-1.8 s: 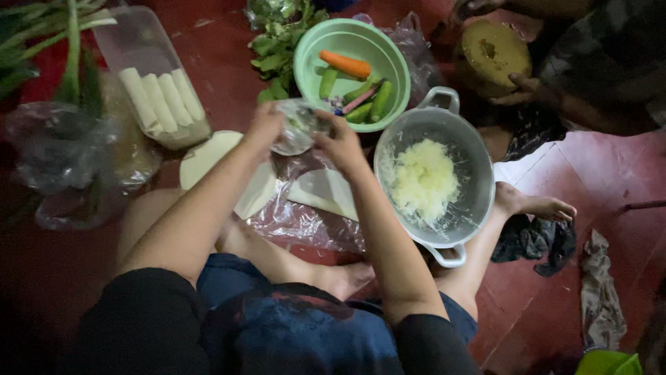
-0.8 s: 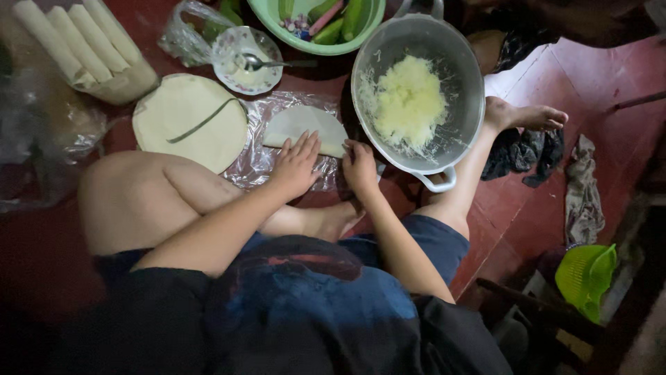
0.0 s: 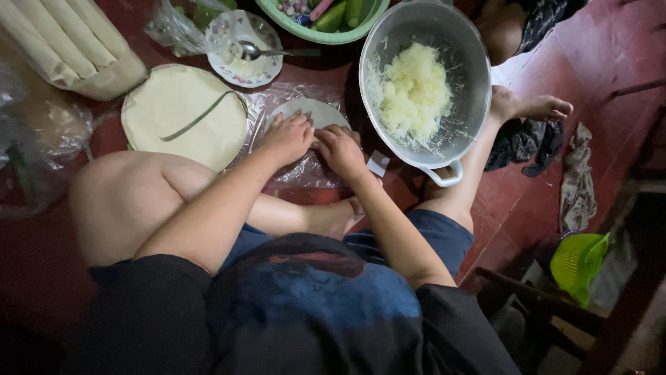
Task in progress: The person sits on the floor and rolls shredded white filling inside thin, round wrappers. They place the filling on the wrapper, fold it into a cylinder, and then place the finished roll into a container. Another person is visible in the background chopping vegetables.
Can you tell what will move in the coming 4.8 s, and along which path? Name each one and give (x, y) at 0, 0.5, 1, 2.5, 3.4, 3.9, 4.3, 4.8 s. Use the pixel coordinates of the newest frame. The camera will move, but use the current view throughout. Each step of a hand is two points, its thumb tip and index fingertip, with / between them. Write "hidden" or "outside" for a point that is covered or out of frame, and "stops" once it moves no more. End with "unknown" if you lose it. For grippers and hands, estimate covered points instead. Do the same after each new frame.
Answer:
thin white spring roll wrapper: (309, 117) (310, 115) (303, 121) (305, 125) (301, 128) (316, 127) stops
left hand: (308, 130)/(309, 124) (305, 129)/(308, 118) (318, 183)/(311, 144) (318, 174)/(319, 134) (270, 137)/(264, 134) (317, 167)/(305, 132) (325, 186)/(320, 142) (303, 153)/(308, 127)
right hand: (317, 145)/(316, 134) (313, 148)/(312, 138) (319, 145)/(316, 135) (334, 148)/(336, 145) (327, 153)/(329, 144) stops

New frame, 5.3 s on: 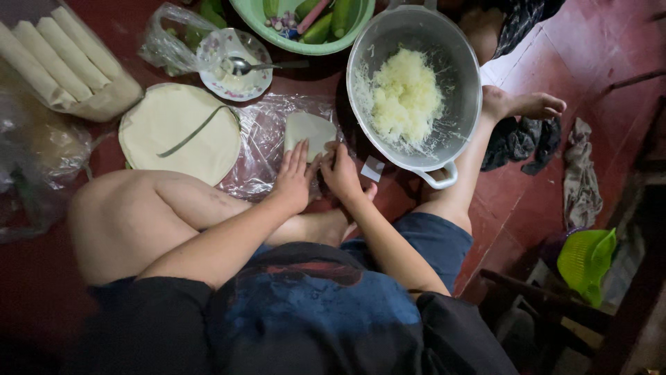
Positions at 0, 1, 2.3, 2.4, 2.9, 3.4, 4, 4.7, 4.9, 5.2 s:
thin white spring roll wrapper: (310, 135) (321, 134) (303, 133) (301, 132) (324, 136) (297, 139) (303, 132) stops
left hand: (318, 189)/(318, 152) (320, 201)/(311, 165) (317, 199)/(311, 164) (320, 201)/(314, 165) (324, 204)/(315, 168) (322, 199)/(321, 159) (316, 194)/(312, 160) (320, 198)/(312, 163) stops
right hand: (326, 159)/(331, 146) (258, 101)/(247, 86) (308, 148)/(298, 123) (307, 143)/(297, 117) (253, 95)/(230, 75) (293, 113)/(291, 104) (313, 148)/(305, 122) (312, 141)/(312, 115) (309, 145)/(305, 117) (309, 132)/(309, 101)

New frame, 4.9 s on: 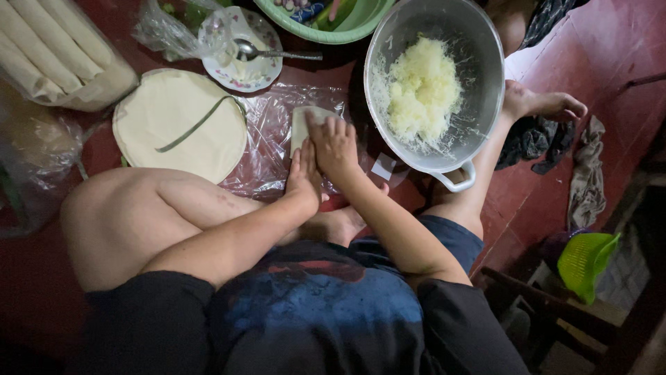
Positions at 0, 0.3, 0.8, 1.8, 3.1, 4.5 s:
thin white spring roll wrapper: (304, 125) (303, 128) (329, 125) (311, 128) stops
right hand: (314, 141)/(311, 111) (315, 127)/(316, 93) (262, 93)/(241, 67) (332, 147)/(335, 114) (342, 147)/(338, 119) (346, 145)/(339, 116)

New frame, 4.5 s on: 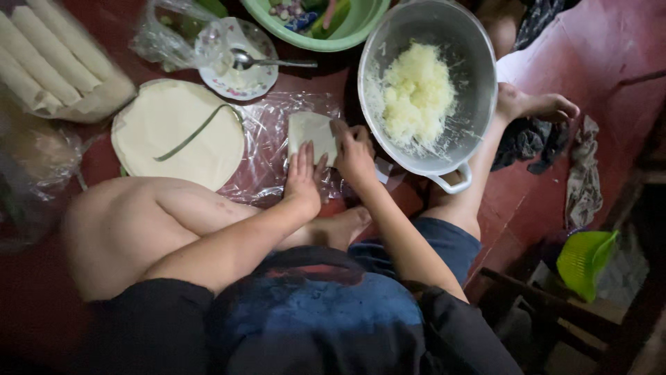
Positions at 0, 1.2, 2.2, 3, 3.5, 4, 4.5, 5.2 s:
thin white spring roll wrapper: (311, 133) (334, 144) (339, 142) (335, 139) (328, 140) (326, 139) (327, 135) (280, 152)
left hand: (319, 190)/(323, 151) (317, 173)/(317, 150) (310, 143)/(311, 137) (311, 137)/(307, 132) (310, 134)/(304, 125) (305, 138)/(305, 130) (306, 133)/(302, 127) (289, 133)/(293, 134)
right hand: (343, 148)/(335, 120) (334, 171)/(333, 158) (334, 156)/(328, 146) (338, 143)/(338, 137) (335, 145)/(326, 137) (329, 142)/(322, 131) (326, 144)/(322, 125) (295, 165)/(293, 147)

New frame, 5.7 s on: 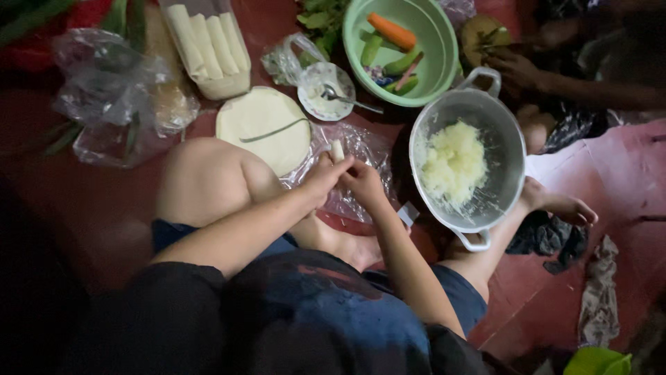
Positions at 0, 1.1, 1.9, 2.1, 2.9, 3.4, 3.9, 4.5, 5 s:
thin white spring roll wrapper: (337, 153) (230, 41) stops
thin white spring roll wrapper: (263, 129) (263, 129) (270, 112) (271, 113) (282, 128) (197, 101) (312, 125) (380, 184) (370, 177)
left hand: (347, 158)/(343, 157) (268, 64)/(256, 44) (275, 131)/(268, 121) (277, 135)/(265, 130) (275, 129)/(269, 126) (168, 81)/(166, 72) (308, 112)/(310, 110) (351, 160)/(355, 157) (361, 178)/(364, 160)
right hand: (338, 171)/(338, 166) (358, 212)/(360, 197) (364, 207)/(361, 200) (363, 207)/(360, 200) (362, 206)/(359, 201) (362, 205)/(358, 200) (360, 199)/(359, 192) (406, 194)/(409, 181) (451, 174)/(465, 169)

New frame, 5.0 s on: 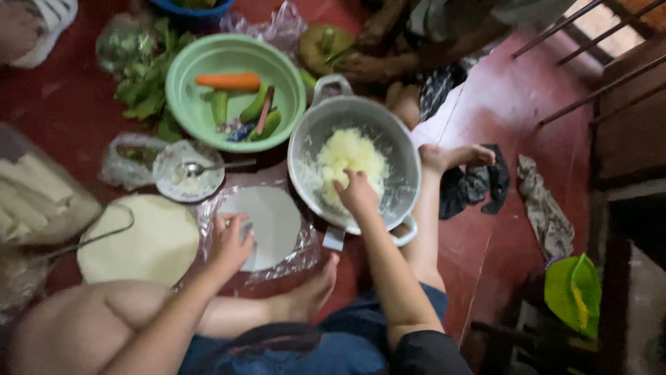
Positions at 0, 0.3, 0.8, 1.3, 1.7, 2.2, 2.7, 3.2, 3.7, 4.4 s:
thin white spring roll wrapper: (260, 226) (248, 212) (248, 212) (248, 212) (248, 212) (248, 212) (247, 214) (238, 216) (243, 215) (249, 215)
handful of shredded white filling: hidden (345, 173) (360, 172) (360, 180) (412, 178) (406, 178) (282, 216) (238, 241) (250, 241) (262, 240)
left hand: (250, 233)/(244, 214) (299, 203)/(304, 191) (350, 156)/(359, 157) (344, 156)/(351, 159) (353, 159)/(340, 151) (358, 177)/(364, 165) (222, 228)/(223, 218) (223, 242)/(234, 222) (238, 256)/(227, 238) (255, 260)/(237, 234)
right hand: (333, 183)/(345, 171) (338, 179)/(342, 168) (368, 171)/(366, 155) (359, 184)/(362, 176) (406, 181)/(406, 170) (400, 180)/(402, 168) (282, 229)/(274, 189) (256, 251)/(254, 231) (270, 244)/(269, 229) (275, 239)/(271, 222)

